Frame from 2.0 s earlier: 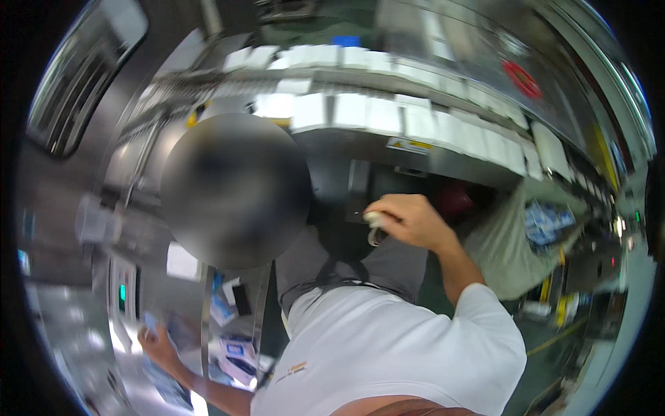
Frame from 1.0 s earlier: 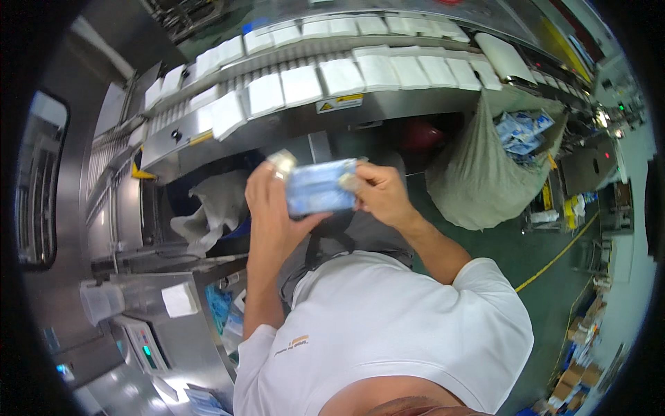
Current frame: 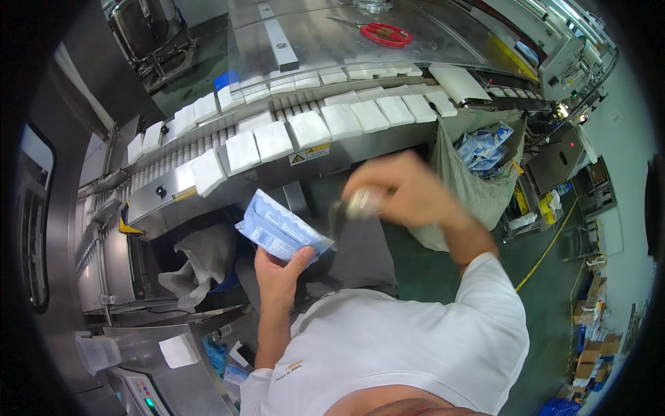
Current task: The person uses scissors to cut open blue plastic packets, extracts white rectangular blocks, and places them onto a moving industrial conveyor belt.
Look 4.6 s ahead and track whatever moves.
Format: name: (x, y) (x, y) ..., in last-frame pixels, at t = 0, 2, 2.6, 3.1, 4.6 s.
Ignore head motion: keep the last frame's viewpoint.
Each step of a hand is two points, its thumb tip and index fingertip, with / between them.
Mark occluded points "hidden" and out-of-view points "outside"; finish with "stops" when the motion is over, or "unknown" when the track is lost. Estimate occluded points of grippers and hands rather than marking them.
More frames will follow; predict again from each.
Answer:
blue plastic packet: (283, 228) (273, 223) (288, 223) (319, 228) (320, 243)
red-handled scissors: (382, 33) (433, 78) (379, 35) (379, 35) hidden
left hand: (311, 247)/(290, 225) (304, 245)/(279, 224) (302, 249)/(293, 231) (287, 238)/(278, 214) (302, 205)/(305, 206)
right hand: (360, 201)/(352, 190) (435, 83)/(439, 66) (342, 198)/(317, 173) (351, 229)/(345, 226) (333, 228)/(328, 218)

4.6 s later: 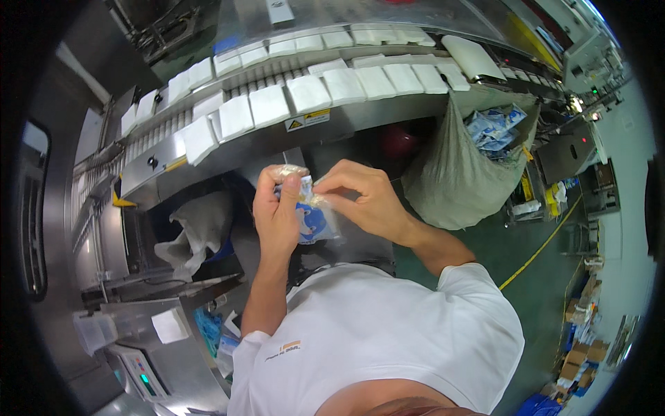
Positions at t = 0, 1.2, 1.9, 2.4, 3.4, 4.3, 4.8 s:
blue plastic packet: (312, 215) (311, 252) (322, 253) (334, 248) (337, 254) (341, 248) (334, 239)
white rectangular block: hidden (363, 186) (370, 189) (376, 206) (381, 226) (376, 208) (364, 189)
left hand: (293, 174)/(298, 175) (349, 215)/(343, 191) (360, 222)/(358, 197) (373, 226)/(365, 200) (364, 227)/(361, 216) (365, 204)/(359, 194) (355, 207)/(349, 186)
right hand: (327, 200)/(322, 189) (366, 185)/(362, 165) (378, 193)/(378, 177) (383, 210)/(387, 194) (392, 228)/(389, 210) (384, 206)/(383, 194) (381, 197)/(381, 180)

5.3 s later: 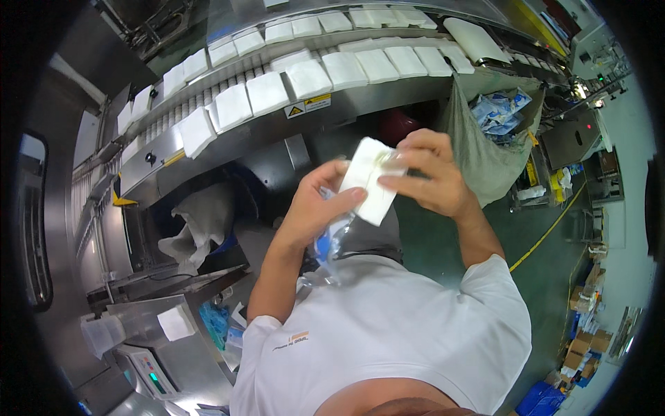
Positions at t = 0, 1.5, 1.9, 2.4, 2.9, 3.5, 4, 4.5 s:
blue plastic packet: (329, 241) (341, 224) (343, 226) (338, 233) (348, 207) (521, 109) hidden hidden
white rectangular block: (371, 181) (377, 175) (383, 179) (373, 174) (352, 147) (339, 152) (361, 181) (348, 186)
left hand: (364, 195)/(364, 177) (377, 202)/(370, 166) (375, 182)/(366, 166) (365, 181)/(354, 149) (342, 157)/(334, 151) (321, 161)/(325, 154) (340, 198)/(328, 197) (313, 212)/(315, 154)
right hand: (402, 188)/(389, 173) (395, 177)/(385, 161) (397, 174)/(389, 161) (392, 193)/(383, 170) (365, 233)/(351, 183) (522, 111)/(528, 111) (401, 135)/(364, 153) (377, 169)/(364, 138)

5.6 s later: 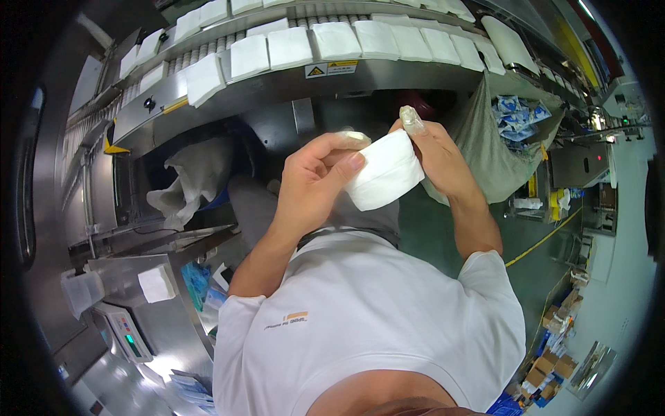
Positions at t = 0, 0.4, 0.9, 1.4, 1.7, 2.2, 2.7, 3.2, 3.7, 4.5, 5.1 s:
white rectangular block: (383, 170) (383, 162) (385, 163) (395, 153) (387, 161) (389, 139) (384, 161) (380, 157) (354, 164) (375, 185) (380, 160)
left hand: (360, 159)/(364, 143) (352, 153)/(360, 138) (361, 139)/(365, 128) (376, 163)/(358, 128) (381, 166)/(363, 130) (371, 154)/(371, 129) (352, 209)/(325, 121) (366, 170)/(343, 128) (343, 167)/(343, 116) (350, 216)/(348, 209) (368, 168)/(352, 130)
right hand: (403, 122)/(390, 144) (409, 154)/(392, 140) (397, 140)/(393, 131) (412, 131)/(411, 124) (402, 150)/(404, 134) (447, 125)/(385, 158) (422, 144)/(398, 140) (413, 164)/(407, 131) (357, 191)/(384, 150) (399, 167)/(387, 145) (405, 152)/(401, 134)

